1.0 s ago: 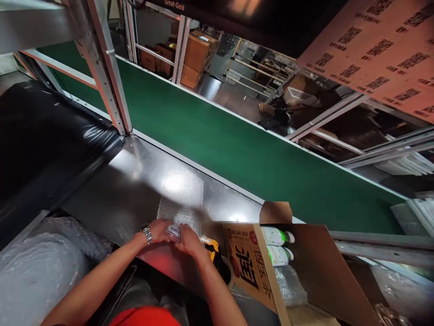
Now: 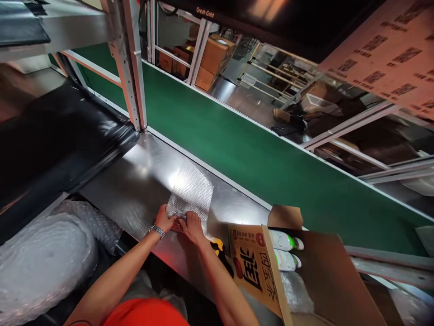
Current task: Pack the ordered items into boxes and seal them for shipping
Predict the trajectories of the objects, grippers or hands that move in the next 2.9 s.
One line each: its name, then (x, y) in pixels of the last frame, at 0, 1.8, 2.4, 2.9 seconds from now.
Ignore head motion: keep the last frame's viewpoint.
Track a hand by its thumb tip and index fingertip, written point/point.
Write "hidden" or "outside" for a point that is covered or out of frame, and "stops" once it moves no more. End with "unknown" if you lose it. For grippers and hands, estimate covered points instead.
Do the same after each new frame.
bubble wrap sheet: (191, 195) (183, 212) stops
yellow tape dispenser with tape roll: (220, 254) (220, 254) (220, 254) (219, 265)
left hand: (173, 217)/(170, 206) (172, 197)/(169, 187) (178, 217)/(184, 205) (173, 212)/(181, 204)
right hand: (182, 220)/(184, 216) (189, 222)/(183, 222) (185, 221)/(179, 219) (206, 271)/(217, 260)

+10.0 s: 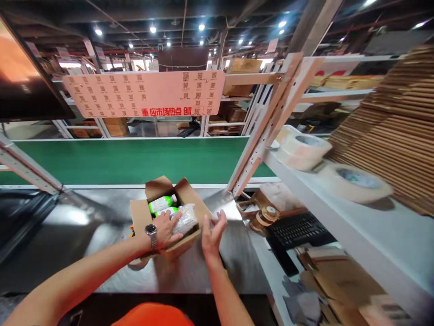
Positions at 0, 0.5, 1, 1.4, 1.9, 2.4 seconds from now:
bubble wrap sheet: (184, 220) (188, 219) (185, 221) (186, 222) (170, 232) (174, 230)
left hand: (181, 233)/(181, 212) (182, 236)/(191, 218) (185, 230)/(189, 221) (185, 226)/(190, 218) (158, 189)/(158, 178) (150, 215)/(158, 208)

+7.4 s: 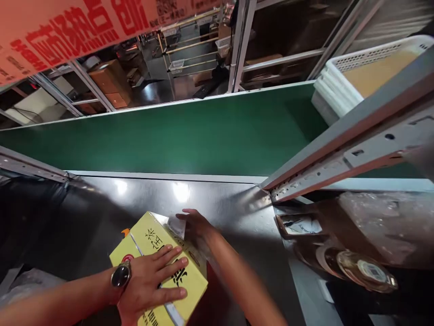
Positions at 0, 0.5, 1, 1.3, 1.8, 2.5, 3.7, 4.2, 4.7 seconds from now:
yellow printed cardboard box: (161, 276) (155, 286) (128, 292) stops
white shipping label: (176, 225) (196, 244) (229, 276) (261, 306) outside outside outside outside outside
left hand: outside/(185, 292) outside/(189, 290) outside/(193, 286) (171, 325)/(197, 264) (172, 306)/(194, 259) (176, 292)/(196, 253) (174, 300)/(197, 257) outside/(192, 261) (164, 316)/(191, 266)

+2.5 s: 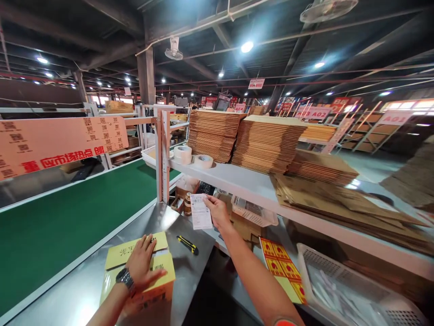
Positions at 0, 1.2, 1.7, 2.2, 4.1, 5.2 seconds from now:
yellow printed cardboard box: (139, 274) (139, 274) (139, 274) (139, 274) (134, 282) (127, 291)
white shipping label: (201, 211) (201, 187) stops
left hand: (162, 270)/(156, 242) (164, 273)/(158, 242) (168, 272)/(156, 242) (164, 271)/(158, 241) (150, 255)/(149, 244) (121, 224)/(122, 239)
right hand: (200, 198)/(201, 197) (208, 179)/(206, 184) unknown

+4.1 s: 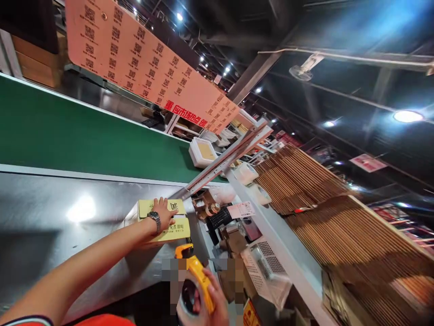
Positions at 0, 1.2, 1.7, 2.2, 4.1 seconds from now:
yellow tape dispenser with tape roll: (193, 288) hidden (187, 222) (186, 234) (200, 267)
left hand: (174, 222)/(176, 213) (175, 184)/(168, 194) (160, 187)/(159, 191) (161, 194)/(159, 194) (155, 250)/(165, 223)

